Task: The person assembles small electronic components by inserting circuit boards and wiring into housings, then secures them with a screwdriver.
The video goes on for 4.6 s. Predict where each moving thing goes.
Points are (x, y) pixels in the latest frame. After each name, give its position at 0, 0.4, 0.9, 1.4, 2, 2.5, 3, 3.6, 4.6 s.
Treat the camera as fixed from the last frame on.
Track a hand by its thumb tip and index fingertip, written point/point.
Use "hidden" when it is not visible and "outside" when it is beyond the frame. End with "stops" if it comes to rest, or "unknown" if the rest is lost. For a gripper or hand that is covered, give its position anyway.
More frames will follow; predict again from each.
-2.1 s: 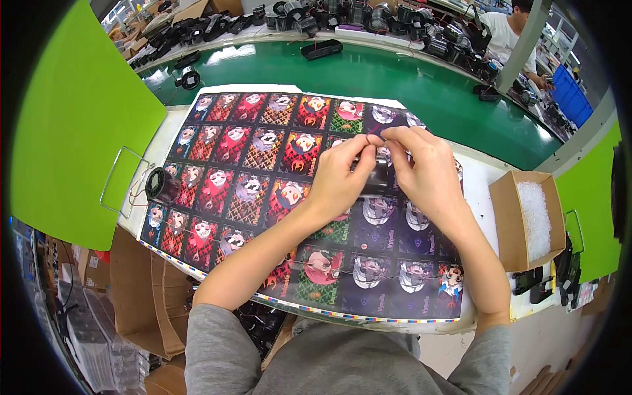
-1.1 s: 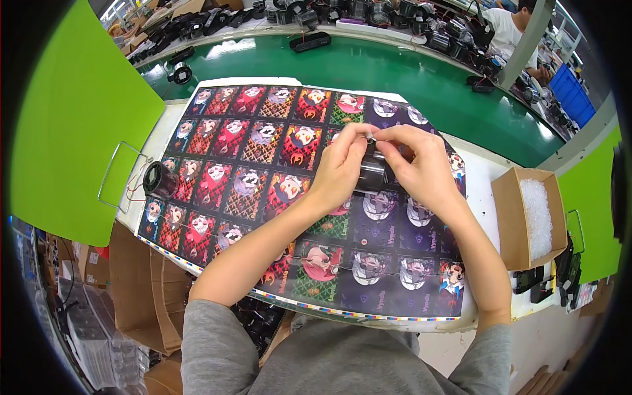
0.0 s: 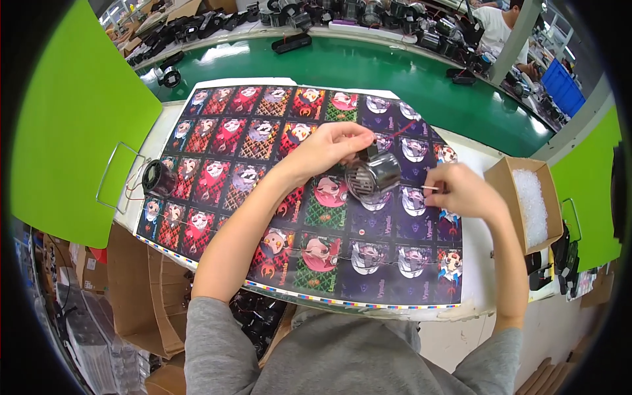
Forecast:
black and clear cylindrical housing with wires: (373, 173) (358, 167) (364, 164) (366, 168) (367, 172) (367, 170) (369, 173) stops
thin metal screwdriver tool: (431, 188) (418, 200) (386, 117) (385, 121) (383, 119) (387, 123) (386, 122) (386, 108) (381, 104)
left hand: (366, 137)/(369, 140) (345, 118)/(359, 110) (352, 127)/(360, 123) (352, 125)/(361, 115) (359, 134)/(362, 124) (361, 133)/(363, 125) (360, 137)/(363, 127) (365, 133)/(365, 130) (365, 130)/(372, 129)
right hand: (430, 200)/(433, 193) (429, 204)/(432, 199) (387, 121)/(394, 115) (371, 130)/(379, 119) (376, 125)/(383, 116) (382, 128)/(389, 118) (380, 128)/(385, 121) (373, 114)/(368, 113) (375, 108)/(365, 114)

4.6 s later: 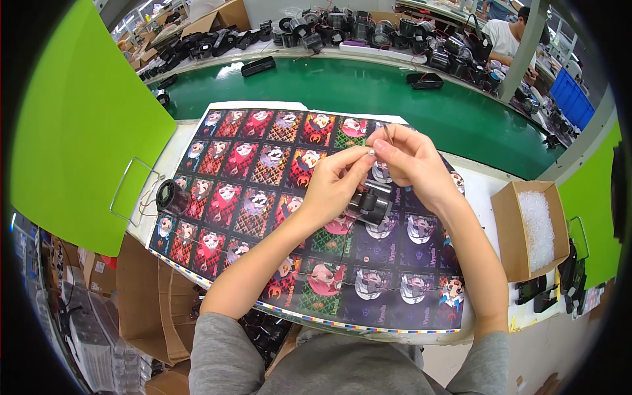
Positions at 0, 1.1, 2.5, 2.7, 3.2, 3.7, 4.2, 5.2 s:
black and clear cylindrical housing with wires: (370, 202) (371, 200) (383, 228) (385, 246) (386, 209) (367, 189) (367, 187) (365, 181)
thin metal screwdriver tool: (387, 133) (398, 136) (423, 105) (429, 101) (399, 128) (374, 151) hidden hidden
left hand: (372, 158)/(379, 158) (374, 163)/(376, 162) (384, 192)/(414, 208) (380, 209)/(425, 212) (391, 185)/(401, 166) (354, 158)/(367, 145) (364, 157)/(368, 147) (368, 161)/(368, 144)
right hand: (381, 139)/(372, 143) (387, 147)/(389, 152) (408, 110)/(408, 117) (412, 103)/(407, 113) (419, 98)/(416, 108) (390, 157)/(374, 150) (384, 160)/(371, 145) (387, 162)/(373, 150)

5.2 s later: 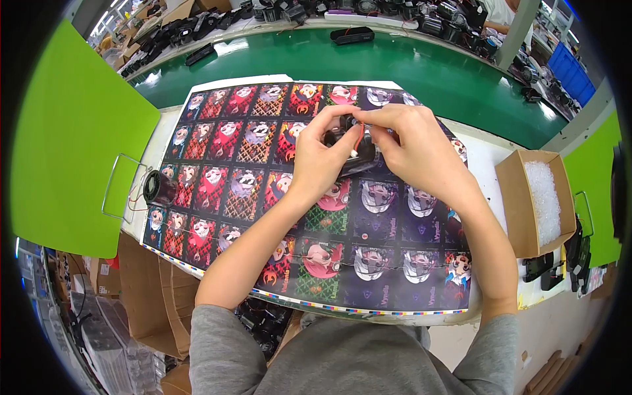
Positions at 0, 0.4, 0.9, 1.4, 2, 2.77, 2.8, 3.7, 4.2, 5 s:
black and clear cylindrical housing with wires: (357, 151) (356, 150) (352, 148) (355, 151) (347, 148) (356, 153) (356, 153) (340, 149) (272, 73) (292, 59)
thin metal screwdriver tool: hidden hidden hidden hidden hidden (366, 125) (366, 125) (360, 108) (361, 106) (459, 144)
left hand: (360, 130)/(358, 112) (359, 128)/(359, 112) (352, 124)/(351, 108) (350, 127)/(349, 110) (354, 138)/(356, 118) (354, 130)/(358, 117) (353, 129)/(358, 117) (339, 113)/(347, 109) (263, 75)/(244, 78) (293, 294)/(283, 282)
right hand: (381, 129)/(364, 117) (381, 131)/(367, 118) (372, 139)/(361, 114) (378, 137)/(369, 119) (382, 132)/(375, 116) (379, 125)/(373, 101) (379, 124)/(373, 101) (367, 109)/(358, 106) (371, 113)/(363, 109) (473, 152)/(465, 143)

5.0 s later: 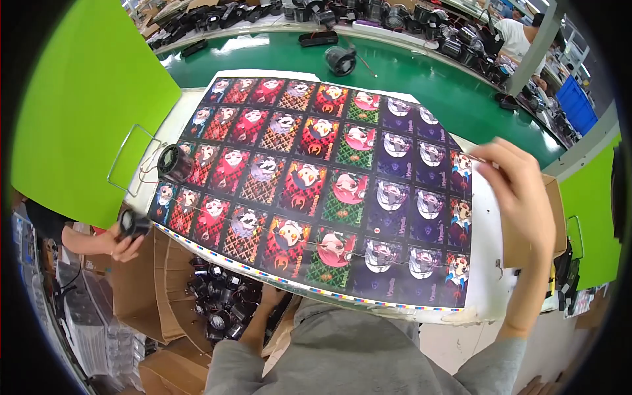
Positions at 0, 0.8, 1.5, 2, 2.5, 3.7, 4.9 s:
black and clear cylindrical housing with wires: hidden hidden (351, 254) (381, 151) (375, 154) (371, 143) (377, 132)
printed anime card sheet: (321, 183) (321, 183) (321, 183) (333, 170) (338, 174) (325, 194) (325, 194)
left hand: (286, 289)/(278, 277) (268, 287)/(269, 288) (341, 296)/(380, 259) (395, 145)/(397, 132) (383, 135)/(388, 128) (384, 152)/(374, 118) (402, 200)/(400, 191)
right hand: (484, 165)/(477, 156) (552, 219)/(550, 216) (540, 212)/(537, 209) (528, 211)/(531, 207) (432, 272)/(425, 250) (496, 252)/(506, 235) (527, 236)/(528, 224)

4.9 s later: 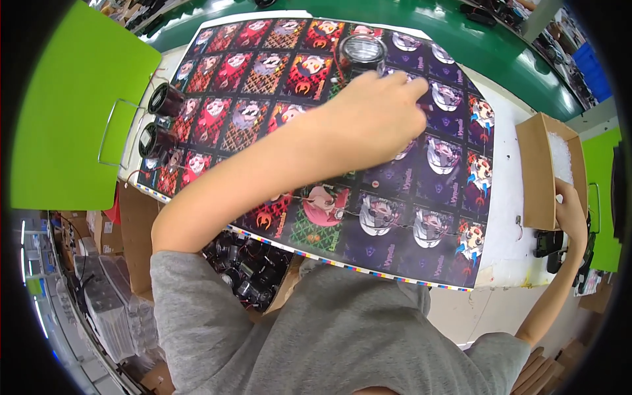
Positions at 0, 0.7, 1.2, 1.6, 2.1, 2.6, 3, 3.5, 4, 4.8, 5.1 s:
black and clear cylindrical housing with wires: hidden (357, 116) (369, 121) (359, 124) (329, 109) (333, 109) (336, 108) (382, 128) (385, 131) stops
left hand: (405, 136)/(402, 126) (425, 125)/(447, 98) (445, 170)/(449, 162) (430, 163)/(431, 159) (427, 134)/(428, 129) (432, 137)/(428, 133) (417, 126)/(427, 87) (392, 118)/(397, 92) (387, 102)/(400, 93) (387, 113)/(388, 79) (382, 109)/(389, 84)
right hand: (547, 192)/(548, 179) (563, 176)/(565, 174) (463, 133)/(462, 122) (461, 135)/(458, 124) (465, 134)/(468, 127) (450, 140)/(452, 114) (465, 119)/(465, 104) (441, 45)/(436, 32) (445, 106)/(433, 86) (411, 129)/(402, 98) (411, 129)/(398, 96)

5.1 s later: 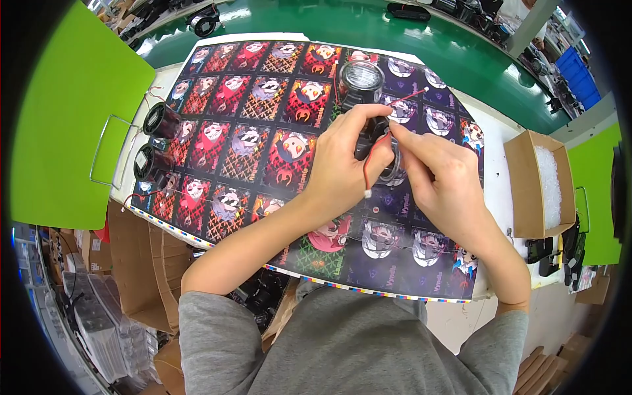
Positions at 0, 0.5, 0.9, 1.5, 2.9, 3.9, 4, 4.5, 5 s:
black and clear cylindrical housing with wires: (383, 156) (377, 156) (379, 157) (377, 157) (352, 179) (402, 175) (403, 175) (390, 163) (390, 161)
thin metal screwdriver tool: hidden hidden hidden hidden (455, 90) hidden hidden (458, 113) hidden
left hand: (380, 136)/(386, 112) (382, 132)/(381, 114) (377, 134)/(380, 114) (369, 127)/(383, 119) unknown
right hand: (408, 156)/(396, 124) (402, 152)/(386, 122) (404, 152)/(392, 120) (438, 136)/(426, 123) (420, 98)/(408, 78) (438, 99)/(440, 97) (437, 103)/(435, 100) (438, 122)/(442, 87) (417, 157)/(401, 130)

